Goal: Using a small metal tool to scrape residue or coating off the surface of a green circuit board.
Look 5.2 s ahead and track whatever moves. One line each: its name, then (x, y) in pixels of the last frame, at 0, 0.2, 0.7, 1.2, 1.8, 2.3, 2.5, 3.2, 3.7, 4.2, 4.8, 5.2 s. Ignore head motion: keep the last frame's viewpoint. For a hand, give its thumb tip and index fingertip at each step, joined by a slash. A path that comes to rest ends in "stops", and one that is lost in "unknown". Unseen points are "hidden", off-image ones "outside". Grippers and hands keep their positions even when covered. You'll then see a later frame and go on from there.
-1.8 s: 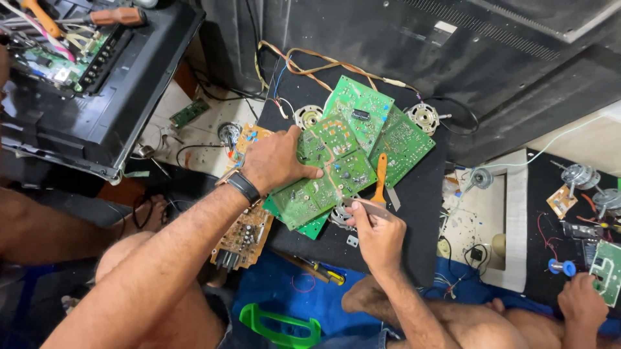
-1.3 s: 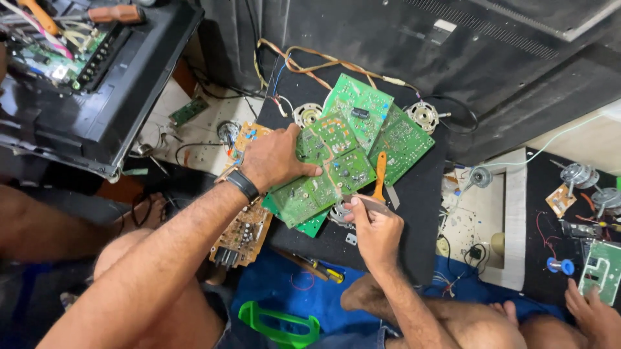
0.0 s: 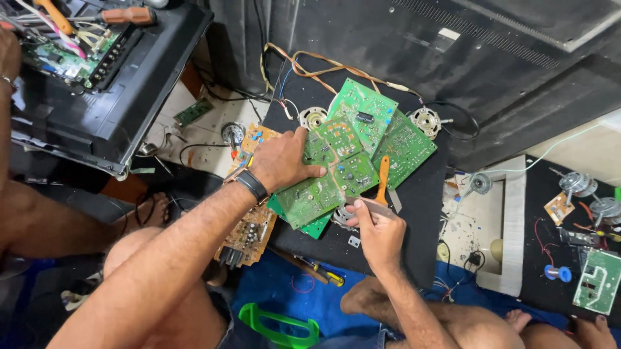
right hand: (358, 203)/(351, 201) (358, 204)/(351, 201) (358, 202)/(349, 203) (357, 201)/(348, 206) (357, 200)/(349, 205) (357, 200)/(350, 205) (358, 199)/(350, 204) (355, 199)/(346, 208) (357, 199)/(347, 208) (357, 201)/(348, 208) (361, 206)/(351, 214) (363, 205)/(353, 211)

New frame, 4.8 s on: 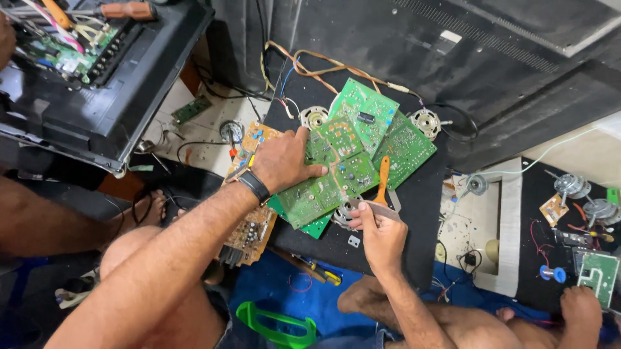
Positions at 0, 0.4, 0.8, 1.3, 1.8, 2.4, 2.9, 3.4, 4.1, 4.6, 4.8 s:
flat metal scraper blade: (376, 209) (377, 209) (374, 212) (375, 210) (375, 211) (375, 213) (369, 218) (407, 204) (412, 202) (395, 192) (390, 189)
left hand: (324, 172)/(298, 144) (324, 172)/(298, 143) (324, 171)/(298, 142) (325, 172)/(299, 143) (325, 172)/(298, 143) (325, 171)/(299, 141) (324, 170)/(297, 142) (325, 168)/(298, 140) (321, 157)/(292, 122) (368, 188)/(356, 164) (364, 206)/(352, 195)
right hand: (363, 207)/(353, 215) (365, 206)/(355, 212) (362, 208)/(351, 214) (361, 208)/(351, 216) (363, 207)/(355, 209) (362, 208)/(354, 211) (360, 213)/(352, 216) (393, 199)/(387, 200) (401, 194)/(393, 198) (374, 191)/(372, 196) (363, 191)/(361, 197)

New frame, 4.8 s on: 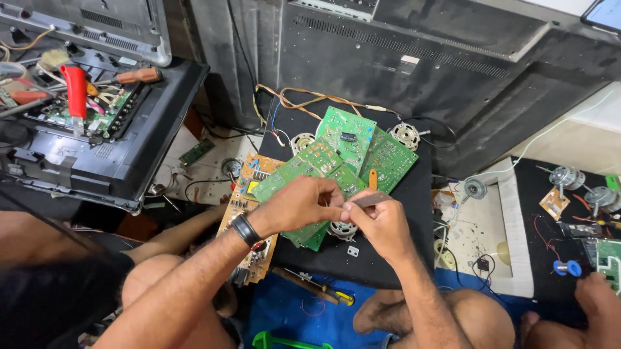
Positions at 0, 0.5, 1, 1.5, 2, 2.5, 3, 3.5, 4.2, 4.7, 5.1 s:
flat metal scraper blade: (369, 201) (367, 201) (371, 202) (382, 210) (371, 220) (366, 222) stops
left hand: (345, 219)/(334, 210) (334, 215)/(327, 212) (329, 193)/(322, 204) (314, 195)/(301, 175) (318, 216)/(291, 160) stops
right hand: (345, 206)/(344, 212) (342, 205)/(341, 213) (351, 203)/(346, 212) (363, 207)/(359, 212) (354, 219)/(350, 229) (351, 222)/(345, 227) stops

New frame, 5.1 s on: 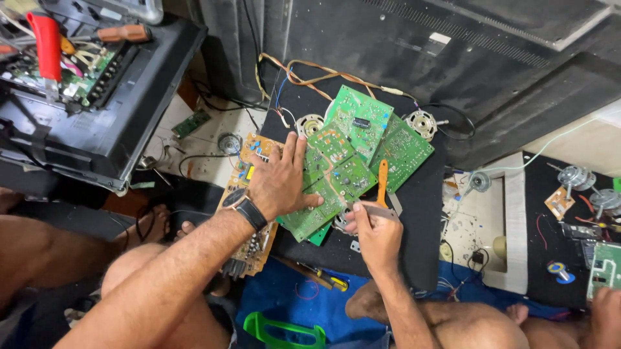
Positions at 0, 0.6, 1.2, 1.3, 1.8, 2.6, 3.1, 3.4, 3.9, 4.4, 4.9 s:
flat metal scraper blade: (372, 210) (371, 213) (371, 214) (370, 213) (370, 209) (370, 215) (383, 214) (401, 211) (397, 209) (391, 209) (382, 206)
left hand: (322, 203)/(299, 137) (322, 201)/(298, 136) (323, 202)/(299, 136) (322, 201)/(298, 136) (322, 202)/(299, 136) (322, 200)/(298, 135) (322, 200)/(298, 133) (326, 188)/(301, 132) (365, 212)/(357, 212) (352, 209)/(345, 209) (309, 169)/(301, 134)
right hand: (357, 208)/(349, 215) (357, 209)/(349, 216) (356, 209)/(348, 215) (356, 209)/(348, 215) (356, 208)/(348, 215) (356, 210)/(347, 215) (364, 209)/(355, 215) (382, 203)/(374, 206) (380, 205)/(366, 212) (368, 210)/(358, 209) (363, 205)/(358, 205)

